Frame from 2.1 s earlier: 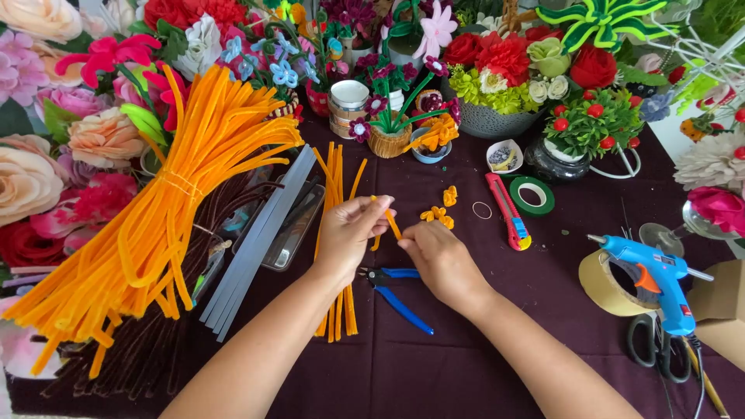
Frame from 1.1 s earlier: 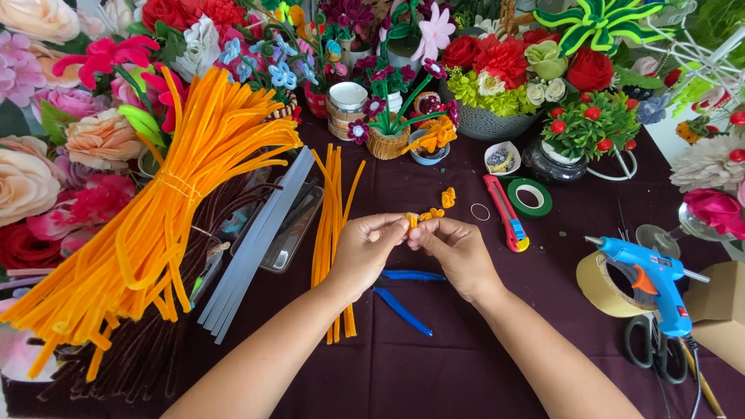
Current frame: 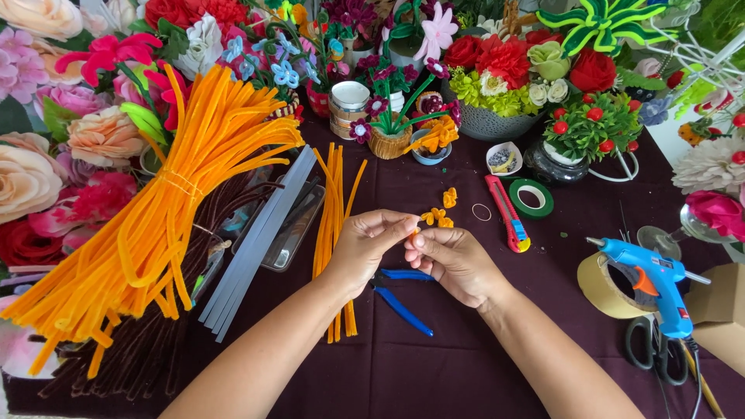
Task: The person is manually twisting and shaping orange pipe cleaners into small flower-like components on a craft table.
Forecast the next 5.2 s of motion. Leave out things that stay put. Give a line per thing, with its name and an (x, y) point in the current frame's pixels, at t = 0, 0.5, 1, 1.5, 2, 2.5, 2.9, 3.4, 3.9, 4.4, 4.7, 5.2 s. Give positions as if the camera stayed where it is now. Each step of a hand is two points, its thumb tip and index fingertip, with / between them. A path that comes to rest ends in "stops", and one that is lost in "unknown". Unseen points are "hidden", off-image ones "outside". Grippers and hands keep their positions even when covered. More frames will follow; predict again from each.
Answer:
short orange pipe cleaner piece: (414, 232) (412, 230) (410, 231) (415, 217) (414, 223) (416, 218) (419, 218) (421, 229) (425, 230) (421, 220) (423, 219) (426, 223)
left hand: (416, 220)/(420, 218) (414, 216)/(419, 225) (411, 217)/(416, 232) (418, 224)/(423, 224) (413, 223)/(418, 221) (415, 226)/(415, 219) (413, 225)/(414, 214) (407, 225)/(404, 198) (416, 233)/(406, 200) (410, 223)/(395, 195) (414, 222)/(403, 190) (415, 226)/(402, 190)
right hand: (414, 240)/(407, 246) (412, 238)/(406, 245) (410, 240)/(404, 245) (414, 229)/(406, 238) (423, 220)/(418, 217) (430, 221)/(422, 221) (421, 225)/(413, 227) (415, 233)/(414, 234) (412, 238)/(415, 235) (413, 229)/(413, 233) (422, 224)/(420, 231) (419, 226)/(419, 227)

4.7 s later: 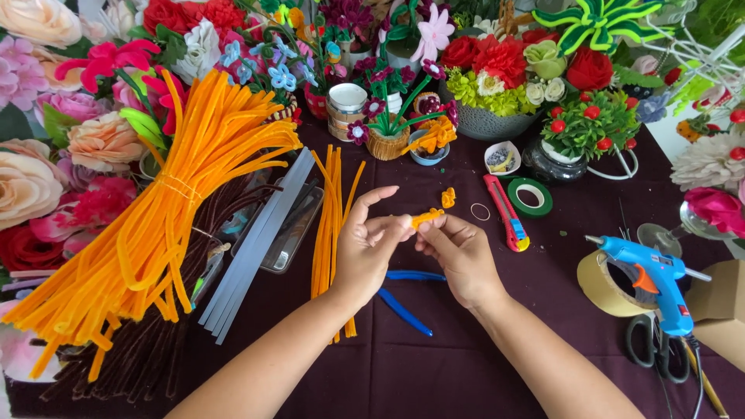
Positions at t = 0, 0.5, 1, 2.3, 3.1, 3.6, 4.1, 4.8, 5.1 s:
short orange pipe cleaner piece: (420, 220) (424, 224) (415, 230) (399, 270) (399, 261) (401, 256) (403, 249) (403, 239) (406, 237)
left hand: (411, 223)/(400, 192) (412, 228)/(399, 192) (410, 229)/(392, 191) (389, 263)/(397, 218) (392, 258)/(401, 215) (392, 258)/(401, 216) (396, 255)/(400, 215) (396, 241)/(393, 203) (398, 238)/(390, 201)
right hand: (419, 225)/(418, 232) (416, 227)/(416, 228) (419, 226)/(418, 225) (411, 268)/(401, 270) (405, 265)/(400, 262) (406, 257)/(402, 251) (407, 250)/(406, 247) (411, 240)/(411, 241) (414, 237)/(412, 242)

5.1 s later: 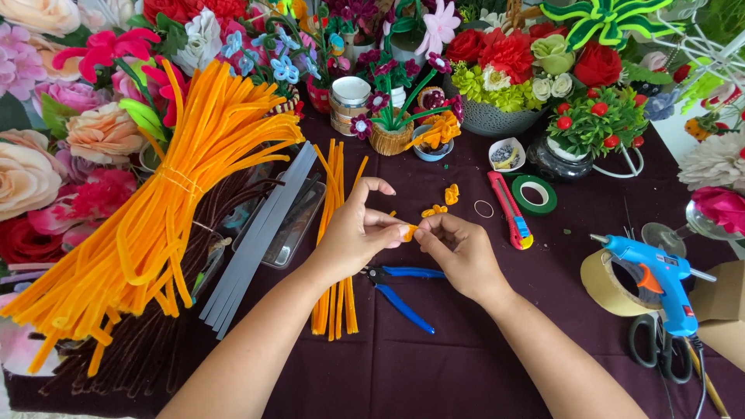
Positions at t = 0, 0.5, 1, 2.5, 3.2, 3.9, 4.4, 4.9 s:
short orange pipe cleaner piece: (410, 233) (409, 225) (419, 220) (416, 239) stops
orange heart-shaped pipe cleaner petal: hidden hidden hidden (450, 220) (443, 239) stops
orange heart-shaped pipe cleaner petal: (428, 213) (428, 213) (428, 213) (428, 213) (428, 213) (435, 212) (423, 187) (417, 191)
left hand: (401, 233)/(393, 196) (403, 219)/(383, 191) (416, 231)/(403, 198) (417, 234)/(416, 232) (399, 224)/(406, 216) (408, 201)/(417, 186) (413, 193)/(412, 183) (408, 193)/(412, 190)
right hand: (418, 232)/(416, 238) (426, 224)/(418, 230) (425, 217)/(421, 222) (455, 218)/(454, 213) (467, 208)/(458, 197) (441, 212)/(437, 201) (416, 202)/(419, 196) (414, 199)/(410, 185)

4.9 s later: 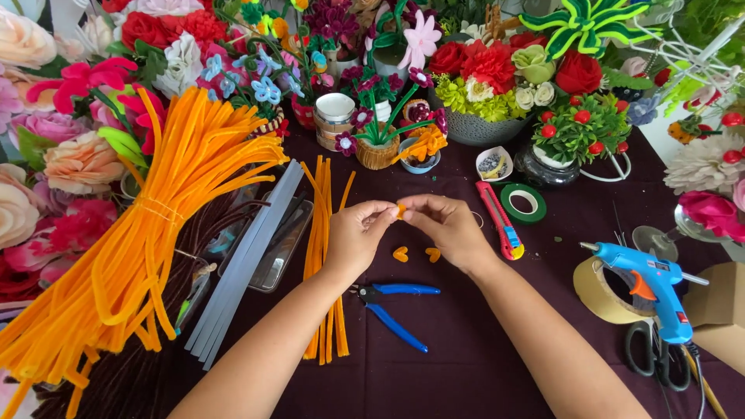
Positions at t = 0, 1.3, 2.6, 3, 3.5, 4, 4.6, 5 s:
left hand: (394, 210)/(398, 207) (397, 211)/(401, 209) (397, 212)/(402, 212) (398, 212)/(401, 215) (402, 211)/(403, 219) stops
right hand: (400, 216)/(396, 202) (403, 211)/(401, 209) (412, 206)/(406, 211) (413, 207)/(406, 211) (409, 206)/(403, 213) (416, 197)/(405, 198) (405, 213)/(405, 216) (407, 208)/(402, 211)

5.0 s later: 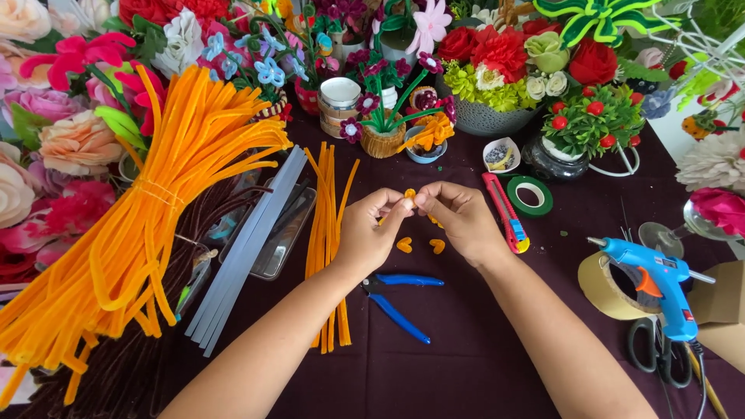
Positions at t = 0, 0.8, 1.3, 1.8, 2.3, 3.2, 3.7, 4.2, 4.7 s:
orange heart-shaped pipe cleaner petal: (410, 196) (418, 213) (423, 223) (423, 223) hidden hidden hidden hidden hidden
short orange pipe cleaner piece: hidden (383, 207) (396, 202) (406, 225) (389, 202) (404, 200) stops
left hand: (409, 200)/(412, 209) (367, 176)/(375, 163) (400, 195)/(405, 194) (410, 217)/(412, 216) (397, 197)/(398, 185) (401, 204)/(399, 182) (398, 201)/(398, 188) (405, 203)/(406, 192) (404, 202)/(406, 195)
right hand: (414, 197)/(409, 201) (397, 214)/(397, 210) (411, 196)/(409, 185) (412, 204)/(410, 201) (412, 210)/(406, 206) (409, 201)/(404, 203) (402, 207)/(399, 212) stops

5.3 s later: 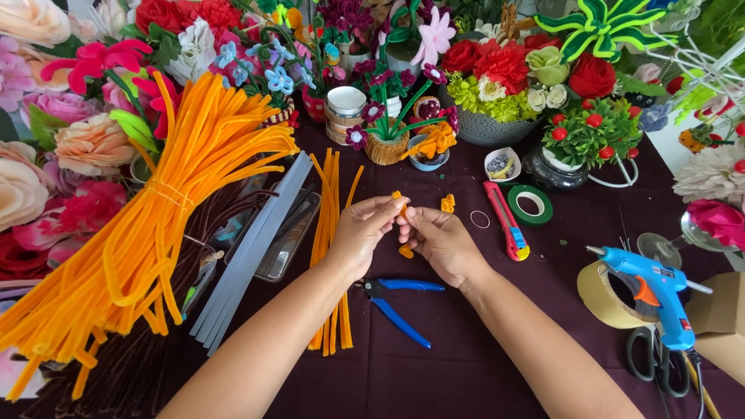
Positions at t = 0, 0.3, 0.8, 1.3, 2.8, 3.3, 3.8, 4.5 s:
short orange pipe cleaner piece: (400, 204) (401, 204) (401, 200) (404, 206) (417, 206) (418, 207) (420, 208) (418, 198)
left hand: (405, 204)/(409, 199) (406, 204)/(410, 199) (406, 205)/(404, 198) (399, 197)/(404, 196) (405, 204)/(386, 181) (401, 202)/(386, 180) (406, 210)/(384, 181) (403, 196)/(406, 184)
right hand: (406, 209)/(399, 221) (407, 209)/(400, 219) (404, 209)/(404, 208) stops

